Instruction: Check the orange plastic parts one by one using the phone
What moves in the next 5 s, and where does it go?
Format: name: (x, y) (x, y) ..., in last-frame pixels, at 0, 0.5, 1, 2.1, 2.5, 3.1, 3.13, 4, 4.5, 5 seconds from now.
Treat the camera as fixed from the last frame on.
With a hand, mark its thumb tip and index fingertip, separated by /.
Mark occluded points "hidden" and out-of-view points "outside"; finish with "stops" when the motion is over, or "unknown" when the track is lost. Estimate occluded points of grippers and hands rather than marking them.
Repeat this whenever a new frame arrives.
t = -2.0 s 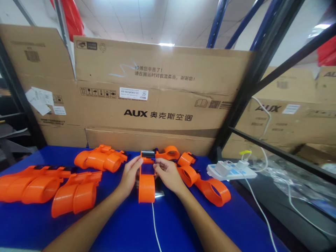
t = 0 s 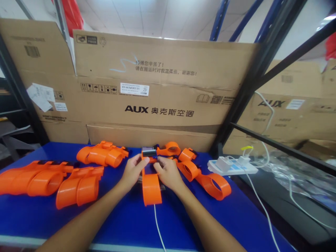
orange plastic tape dispenser: (151, 183) (143, 180) hidden hidden hidden (145, 185) (147, 185) stops
left hand: (150, 159)/(151, 155) (142, 153)/(144, 157) unknown
right hand: (156, 165)/(159, 170) (154, 161)/(152, 161) (171, 173)/(169, 172) (131, 196)/(131, 187) (157, 157)/(154, 154) (152, 164)/(152, 153) (153, 164)/(152, 154) (153, 165)/(150, 156) (156, 168)/(151, 155) (155, 173)/(150, 155)

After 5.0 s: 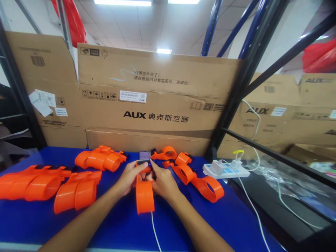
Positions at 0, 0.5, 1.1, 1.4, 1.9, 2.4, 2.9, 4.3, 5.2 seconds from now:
orange plastic tape dispenser: (144, 190) (143, 190) (144, 199) (145, 199) (145, 200) (143, 199) (145, 199) (137, 191) (138, 191)
left hand: (147, 163)/(145, 167) (147, 163)/(146, 166) (149, 166)/(149, 173) (150, 167)/(148, 173) (149, 168)/(148, 173) (147, 166)/(146, 173) (148, 167)/(147, 171) (141, 159)/(139, 166) unknown
right hand: (152, 176)/(147, 159) (151, 174)/(147, 159) (154, 176)/(155, 173) (155, 177)/(157, 177) (154, 176)/(156, 177) (153, 177)/(156, 178) (153, 174)/(154, 177) (161, 164)/(158, 161) (155, 164)/(155, 164)

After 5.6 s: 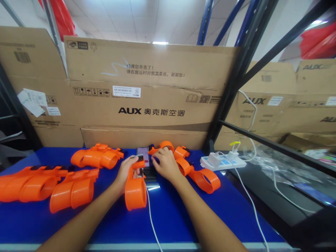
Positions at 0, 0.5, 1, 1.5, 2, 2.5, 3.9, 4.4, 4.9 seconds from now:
orange plastic tape dispenser: (135, 187) (138, 191) (125, 183) (133, 187) (137, 194) (137, 191) (130, 176) (138, 165) (147, 160)
left hand: (138, 157)/(138, 163) (142, 159)/(142, 164) (124, 148)/(130, 164) (135, 154)/(137, 164) (144, 161)/(145, 165) (144, 161)/(145, 164) (128, 149)/(128, 158) (116, 144)/(129, 148) (131, 160)/(131, 163)
right hand: (153, 157)/(152, 157) (145, 165)/(142, 160) (148, 163)/(147, 159) (141, 175)/(140, 170) (147, 161)/(145, 160) (147, 160)/(146, 161) (141, 169)/(137, 164) (136, 179)/(139, 157) (149, 166)/(150, 152)

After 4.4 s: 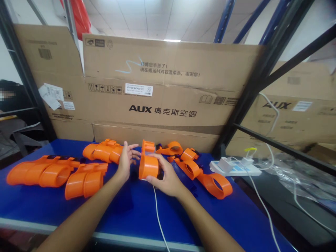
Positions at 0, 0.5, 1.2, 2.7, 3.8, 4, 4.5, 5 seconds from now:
orange plastic tape dispenser: (149, 163) (158, 158) (154, 160) hidden (126, 154) stops
orange plastic tape dispenser: (117, 153) (117, 153) (117, 153) (124, 138) (169, 155) (169, 158) (150, 172) (151, 173)
left hand: (126, 141)/(138, 146) (139, 158)/(139, 161) (144, 165)/(142, 168) (129, 143)/(125, 133) (152, 168)/(155, 160) (149, 159)/(153, 153) (151, 150)/(153, 149) (151, 150)/(152, 150)
right hand: (146, 177)/(149, 156) (159, 165)/(160, 151) (155, 166)/(156, 154) unknown

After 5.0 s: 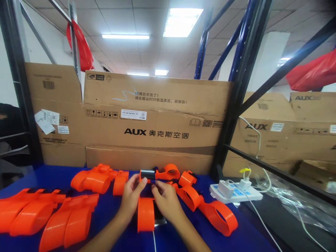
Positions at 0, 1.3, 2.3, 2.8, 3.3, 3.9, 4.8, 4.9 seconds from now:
orange plastic tape dispenser: (146, 206) (144, 209) hidden hidden (139, 209) (145, 212) (142, 209) (143, 209)
right hand: (152, 183)/(152, 192) (154, 188)/(159, 198) (145, 209)/(139, 202) (141, 218)/(134, 214) (148, 191)/(146, 187) (151, 189)/(149, 176) stops

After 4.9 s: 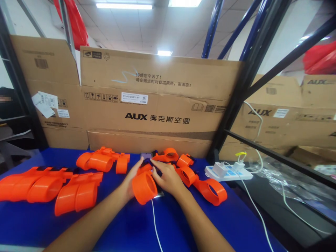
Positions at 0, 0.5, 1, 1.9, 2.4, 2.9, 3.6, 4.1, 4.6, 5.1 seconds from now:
orange plastic tape dispenser: (144, 184) (146, 185) (146, 187) (144, 191) (139, 184) (139, 184) (143, 191) (132, 182) (134, 184) (142, 198)
left hand: (145, 156)/(156, 163) (149, 160)/(157, 166) (150, 161)/(156, 167) (150, 163)/(149, 164) (142, 154)/(141, 161) (142, 154)/(141, 161) (147, 160)/(147, 163) (133, 148)/(140, 162) (135, 150)/(140, 164) (148, 162)/(148, 169)
right hand: (154, 168)/(149, 158) (154, 172)/(151, 159) (155, 172)/(152, 164) (156, 166)/(151, 165) (161, 164)/(159, 160) (163, 174)/(161, 174) (152, 168)/(149, 156) (156, 165)/(154, 162) (157, 181)/(156, 178) (151, 166)/(151, 165)

